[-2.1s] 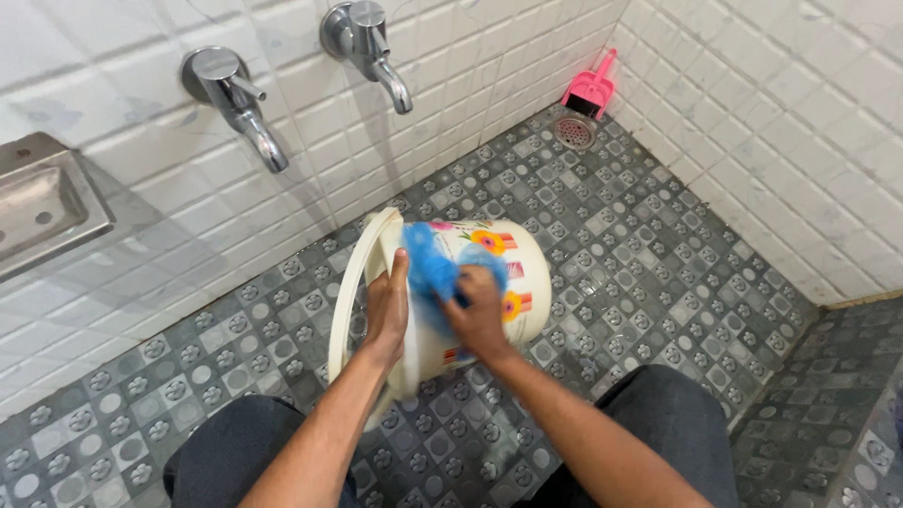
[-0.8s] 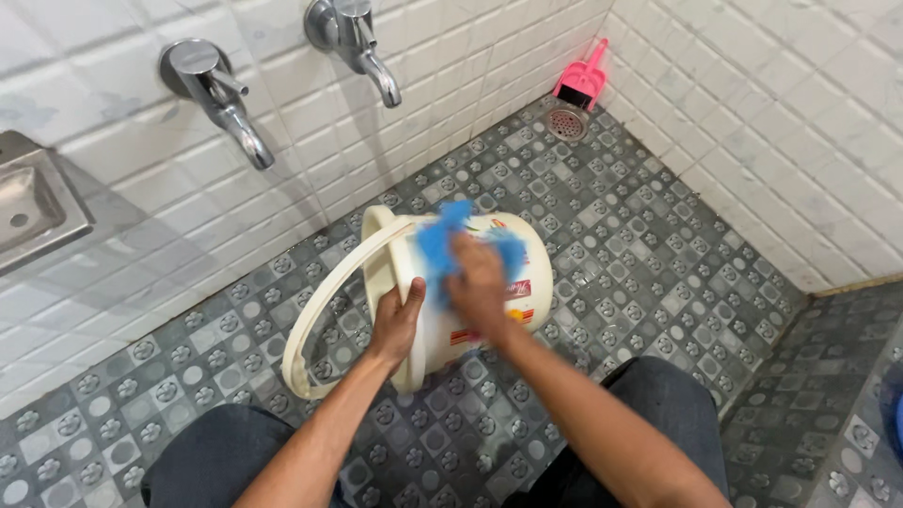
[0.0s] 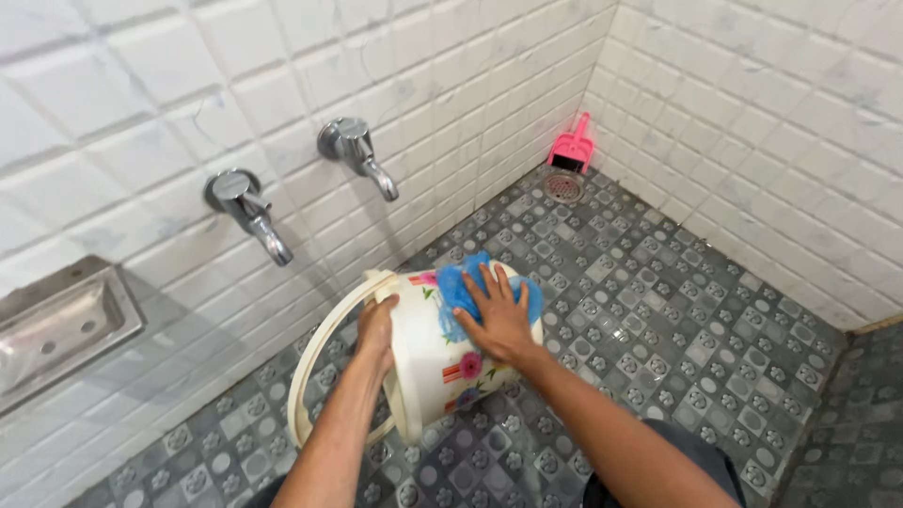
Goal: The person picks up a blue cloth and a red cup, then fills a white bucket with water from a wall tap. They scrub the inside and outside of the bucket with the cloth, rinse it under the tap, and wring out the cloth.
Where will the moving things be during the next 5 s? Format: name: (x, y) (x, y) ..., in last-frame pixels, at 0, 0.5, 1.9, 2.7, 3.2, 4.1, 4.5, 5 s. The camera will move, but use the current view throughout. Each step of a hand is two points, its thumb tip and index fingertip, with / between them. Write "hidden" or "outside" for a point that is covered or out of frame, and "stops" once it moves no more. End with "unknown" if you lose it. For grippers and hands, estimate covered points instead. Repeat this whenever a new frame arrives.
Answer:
blue mesh cloth: (480, 292) (503, 290) (506, 280) (495, 282) (505, 279) (423, 311) (528, 320) (504, 287)
left hand: (395, 295)/(402, 289) (393, 293)/(397, 290) (421, 344)/(420, 336) (414, 366)/(399, 359) (396, 303)/(367, 295) (402, 321)/(408, 333) (396, 320)/(397, 331) (414, 337)/(409, 337)
right hand: (458, 314)/(469, 277) (487, 295)/(493, 286) (489, 278)/(488, 270) (497, 290)/(503, 278) (515, 290)/(518, 256) (440, 336)/(435, 312) (538, 305)/(530, 312) (513, 288)/(516, 277)

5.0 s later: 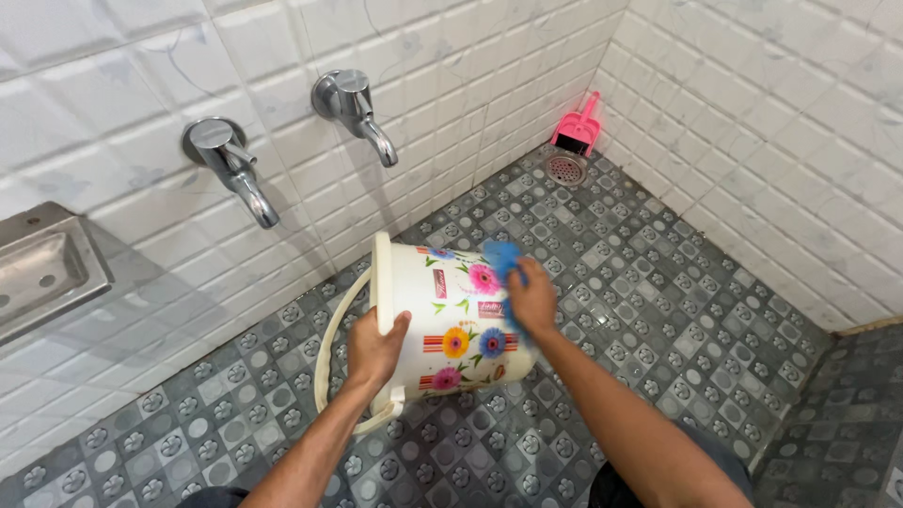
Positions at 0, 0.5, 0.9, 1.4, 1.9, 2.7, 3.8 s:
white floral plastic bucket: (449, 322) (458, 323) (458, 325) (439, 342) (449, 313) (451, 313) (467, 317)
blue mesh cloth: (504, 271) (483, 286) (509, 273) (498, 276) (480, 276) (499, 270) (446, 299)
left hand: (408, 316)/(403, 316) (411, 319)/(408, 318) (402, 310)/(400, 330) (388, 280)/(394, 294) (410, 309)/(409, 315) (425, 320)/(423, 314) (420, 282)/(434, 299)
right hand: (513, 273)/(517, 261) (482, 297)/(486, 275) (510, 282)/(521, 264) (503, 278)/(514, 266) (479, 280)/(491, 260) (489, 273)/(494, 257) (422, 326)/(428, 282)

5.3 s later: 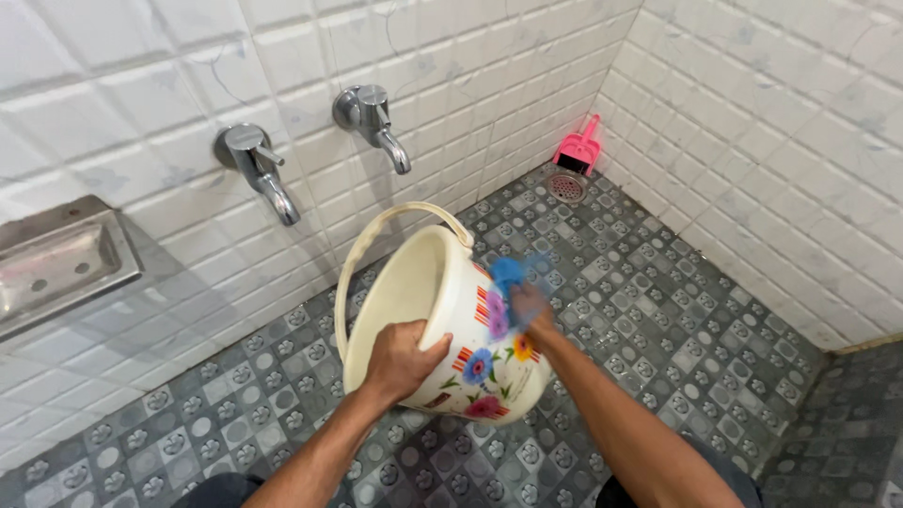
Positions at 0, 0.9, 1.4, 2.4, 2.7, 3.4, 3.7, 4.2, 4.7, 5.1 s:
white floral plastic bucket: (444, 327) (440, 320) (440, 298) (414, 315) (395, 303) (418, 322) (418, 321) (439, 294) (427, 302) (442, 318)
blue mesh cloth: (512, 279) (485, 290) (494, 290) (482, 291) (514, 320) (528, 278) (506, 292) (454, 366) (476, 324) (462, 384)
left hand: (450, 337)/(440, 339) (453, 334)/(448, 335) (456, 353)/(435, 351) (470, 331)/(458, 299) (485, 345)/(460, 308) (341, 272)/(333, 266) (340, 301)/(329, 289) (373, 271)/(363, 252) (359, 272)/(355, 246) (380, 279)/(379, 253)
right hand: (511, 290)/(507, 286) (486, 293)/(492, 270) (494, 285)/(493, 271) (470, 308)/(471, 301) (521, 285)/(514, 284) (532, 259)/(534, 237) (501, 279)/(511, 239) (406, 413)/(404, 363) (496, 344)/(496, 312) (449, 394)/(460, 385)

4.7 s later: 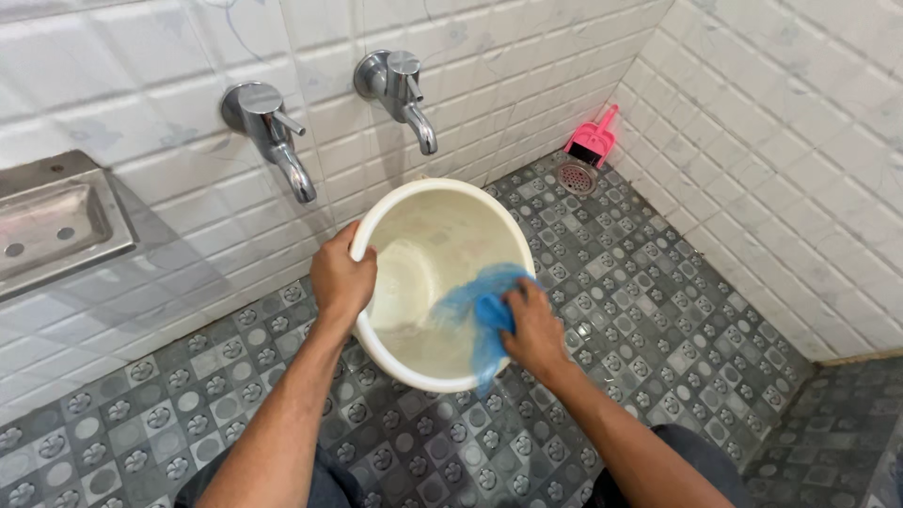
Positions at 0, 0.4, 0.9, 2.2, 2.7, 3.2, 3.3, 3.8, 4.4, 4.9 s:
white floral plastic bucket: (440, 285) (456, 304) (466, 322) (456, 278) (439, 264) (453, 269) (442, 266) (454, 253) (449, 279) (438, 269)
blue mesh cloth: (485, 310) (466, 370) (509, 339) (422, 367) (459, 368) (464, 375) (479, 350) (429, 361) (451, 362) (478, 361)
left hand: (371, 248)/(368, 221) (394, 258)/(395, 230) (416, 271)/(418, 238) (416, 255)/(394, 233) (381, 235)/(368, 222) (387, 251)/(372, 233) (371, 236)/(351, 220) (415, 298)/(364, 252) (376, 270)/(379, 212) (367, 266)/(360, 212)
right hand: (505, 333)/(507, 300) (452, 379)/(464, 371) (492, 354)/(487, 348) (431, 386)/(420, 338) (481, 360)/(458, 341) (475, 361)/(457, 349) (489, 349)/(478, 336) (442, 342)/(432, 324) (484, 372)/(462, 357) (492, 359)/(470, 335)

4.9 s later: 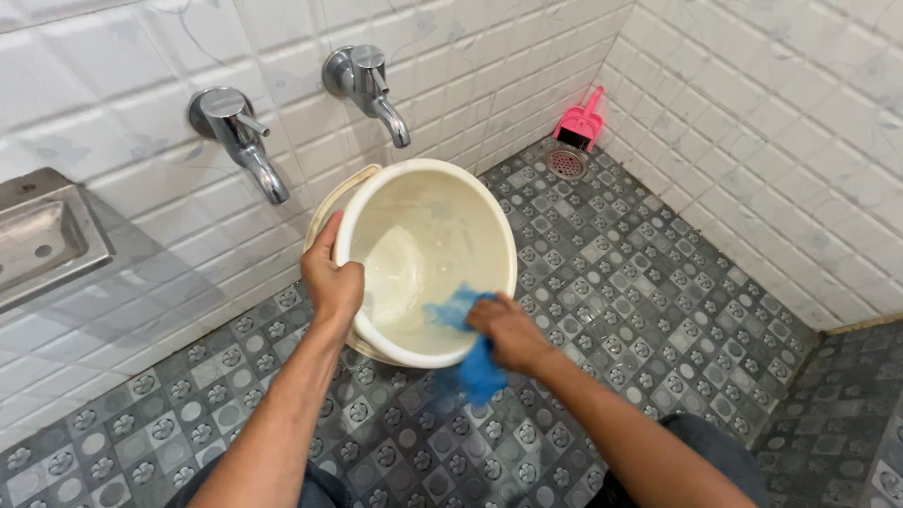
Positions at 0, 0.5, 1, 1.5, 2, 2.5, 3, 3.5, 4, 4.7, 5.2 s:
white floral plastic bucket: (423, 264) (455, 248) (421, 264) (427, 263) (459, 247) (450, 270) (477, 373) (490, 405) (477, 403) (507, 335) (517, 346)
blue mesh cloth: (471, 353) (427, 356) (489, 332) (485, 329) (421, 342) (480, 373) (480, 385) (474, 399) (461, 396) (501, 353) (466, 376)
left hand: (351, 265)/(340, 212) (414, 285)/(371, 238) (347, 266)/(347, 225) (348, 266)/(345, 222) (404, 280)/(361, 237) (376, 276)/(376, 216) (407, 308)/(436, 261) (431, 315)/(448, 280) (420, 309)/(424, 279) (449, 252)/(452, 224) (455, 270)/(459, 242)
right hand: (486, 350)/(461, 327) (439, 341)/(422, 314) (499, 327)/(476, 312) (496, 329)/(478, 314) (441, 344)/(427, 323) (489, 370)/(461, 344) (490, 366)/(489, 349) (469, 418)/(471, 362) (474, 397)/(475, 382) (488, 370)/(487, 346) (448, 395)/(442, 374)

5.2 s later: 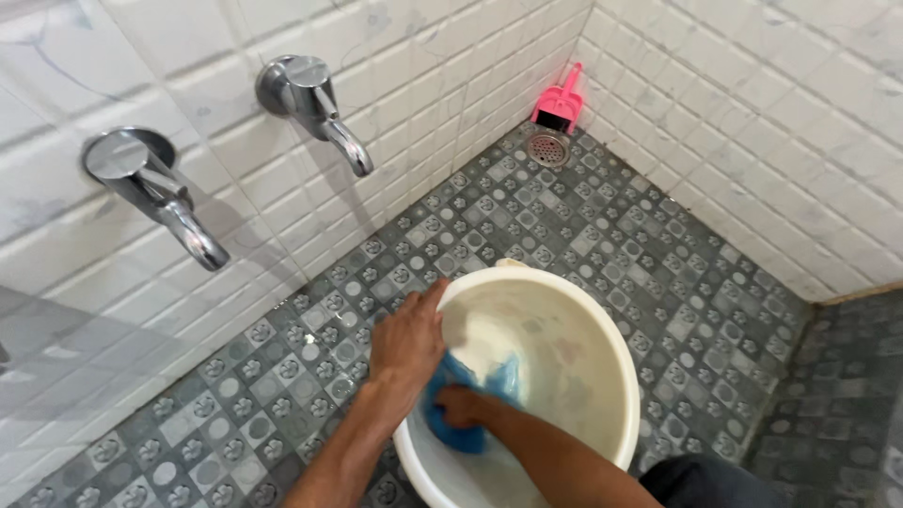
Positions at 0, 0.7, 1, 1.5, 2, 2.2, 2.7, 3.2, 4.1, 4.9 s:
white floral plastic bucket: (518, 392) (527, 416) (529, 435) (498, 434) (428, 384) stops
blue mesh cloth: (463, 402) (475, 387) (470, 393) (489, 369) (457, 319) (429, 311) (395, 282) (395, 255) (405, 272) (415, 287)
left hand: (440, 315)/(442, 280) (440, 334)/(452, 286) (444, 344)/(456, 294) (418, 335)/(423, 292) (321, 261)/(291, 207) (320, 210)/(326, 126) (345, 253)/(355, 257) (361, 254)/(400, 254) (359, 282)/(355, 263) (407, 275)/(401, 245)
right hand: (445, 428)/(437, 402) (468, 352)/(477, 312) (407, 404)/(421, 376) (472, 391)/(464, 363) (462, 311)/(441, 283) (444, 294)/(425, 266) (403, 270)/(388, 237) (418, 264)/(413, 249) (416, 251)/(400, 254) (421, 265)/(395, 269)

